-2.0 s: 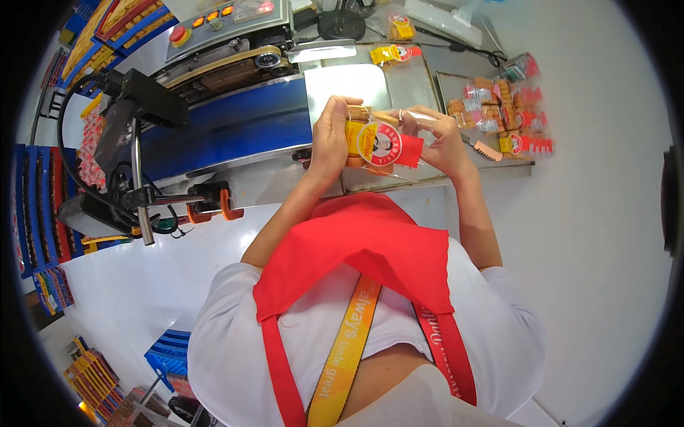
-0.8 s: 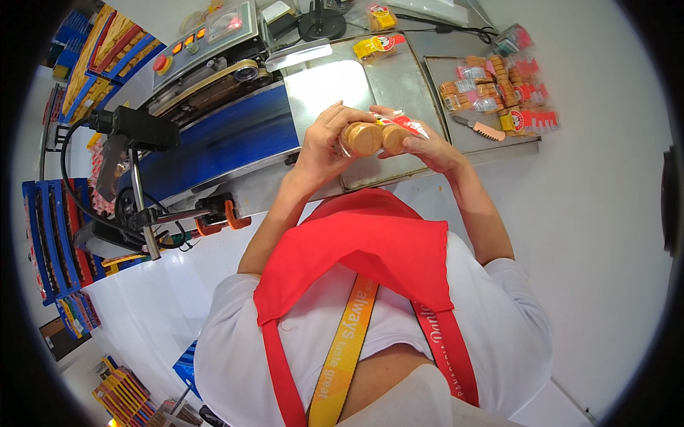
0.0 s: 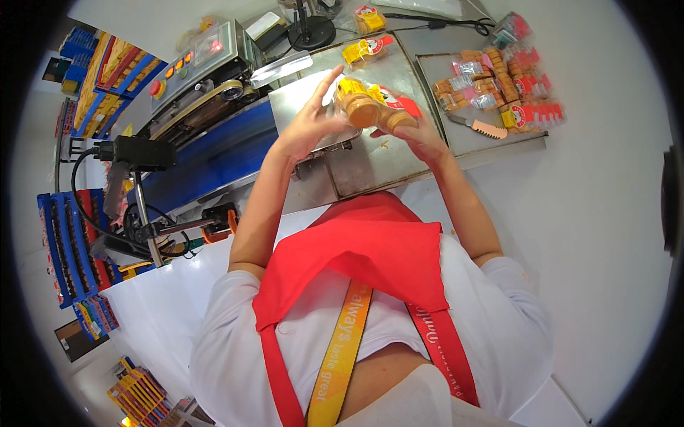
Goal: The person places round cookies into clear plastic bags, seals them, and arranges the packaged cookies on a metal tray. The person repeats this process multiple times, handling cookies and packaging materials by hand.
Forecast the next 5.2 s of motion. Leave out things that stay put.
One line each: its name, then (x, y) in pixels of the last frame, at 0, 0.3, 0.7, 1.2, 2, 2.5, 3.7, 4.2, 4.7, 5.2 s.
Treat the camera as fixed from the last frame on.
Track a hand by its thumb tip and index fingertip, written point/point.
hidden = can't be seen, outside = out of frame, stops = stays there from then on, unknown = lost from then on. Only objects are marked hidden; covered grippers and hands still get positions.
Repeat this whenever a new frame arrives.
clear cookie bag with red and yellow label: (374, 107) (378, 94) (346, 95) (358, 114) (359, 137) (368, 142) (341, 156) (340, 147) (301, 147) (304, 145)
long stack of round cookies: (399, 122) (408, 108) (402, 123) (403, 129) stops
small stack of round cookies: hidden hidden hidden hidden hidden hidden hidden (347, 121) (384, 82) (384, 82)
left hand: (353, 119)/(348, 75) (360, 77)/(360, 71) (323, 82)/(312, 66) (330, 105)/(321, 82) (314, 115)/(323, 113) (327, 118)/(333, 119) (303, 135)/(308, 136) (326, 137)/(310, 120) (280, 145)/(268, 128) (286, 142)/(272, 127)
right hand: (395, 131)/(379, 92) (398, 126)/(401, 75) (399, 138)/(406, 103) (402, 110)/(396, 102) (369, 138)/(358, 101) (374, 144)/(366, 110) (362, 147)/(350, 126) (370, 130)/(359, 112) (384, 85)/(382, 75) (386, 87)/(386, 77)

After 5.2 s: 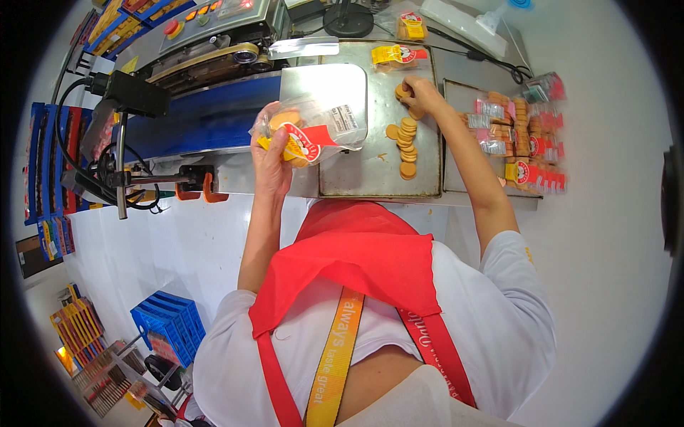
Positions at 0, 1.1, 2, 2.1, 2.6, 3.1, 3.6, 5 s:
clear cookie bag with red and yellow label: (302, 136) (310, 133) (315, 135) (318, 135) (325, 140) (331, 132) (371, 142) (361, 140)
small stack of round cookies: (404, 94) (423, 86) (418, 108) (418, 109) (424, 103) (402, 118) (379, 131) (365, 121)
left hand: (285, 128)/(276, 105) (298, 125)/(290, 100) (301, 125)/(293, 100) (304, 125)/(295, 99) (311, 132)/(299, 102) (324, 128)/(305, 100) (383, 159)/(359, 105) (351, 137)/(327, 106)
right hand: (404, 99)/(407, 90) (421, 92)/(427, 88) (420, 116)/(423, 108) (419, 116)/(422, 108) (424, 109)/(424, 99) (407, 125)/(409, 103) (404, 131)/(391, 134) (383, 123)/(374, 124)

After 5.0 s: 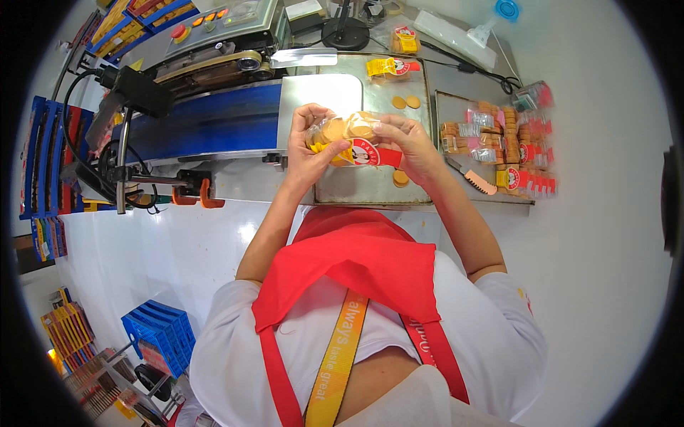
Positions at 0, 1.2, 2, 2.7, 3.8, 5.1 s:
clear cookie bag with red and yellow label: (357, 144) (367, 146) (371, 164) (372, 130) (387, 51) (302, 97)
left hand: (347, 141)/(326, 112) (371, 154)/(348, 116) (355, 142)/(347, 116) (357, 137)/(342, 84) (407, 19)/outside (290, 90)/(318, 81)
right hand: (378, 128)/(369, 129) (371, 132)/(367, 140) (375, 176)/(364, 135) (384, 135)/(371, 125) (408, 64)/(396, 69) (428, 162)/(431, 162)

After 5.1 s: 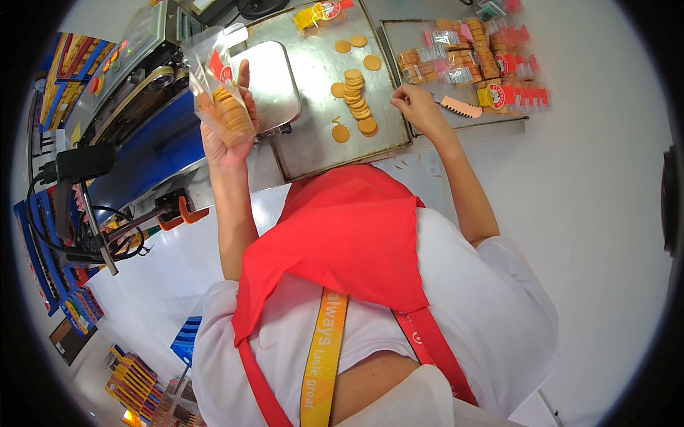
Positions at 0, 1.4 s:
clear cookie bag with red and yellow label: (219, 91) (191, 138)
left hand: (201, 91)/(231, 65) (186, 141)/(202, 114)
right hand: (393, 101)/(398, 99) (352, 95)/(347, 72)

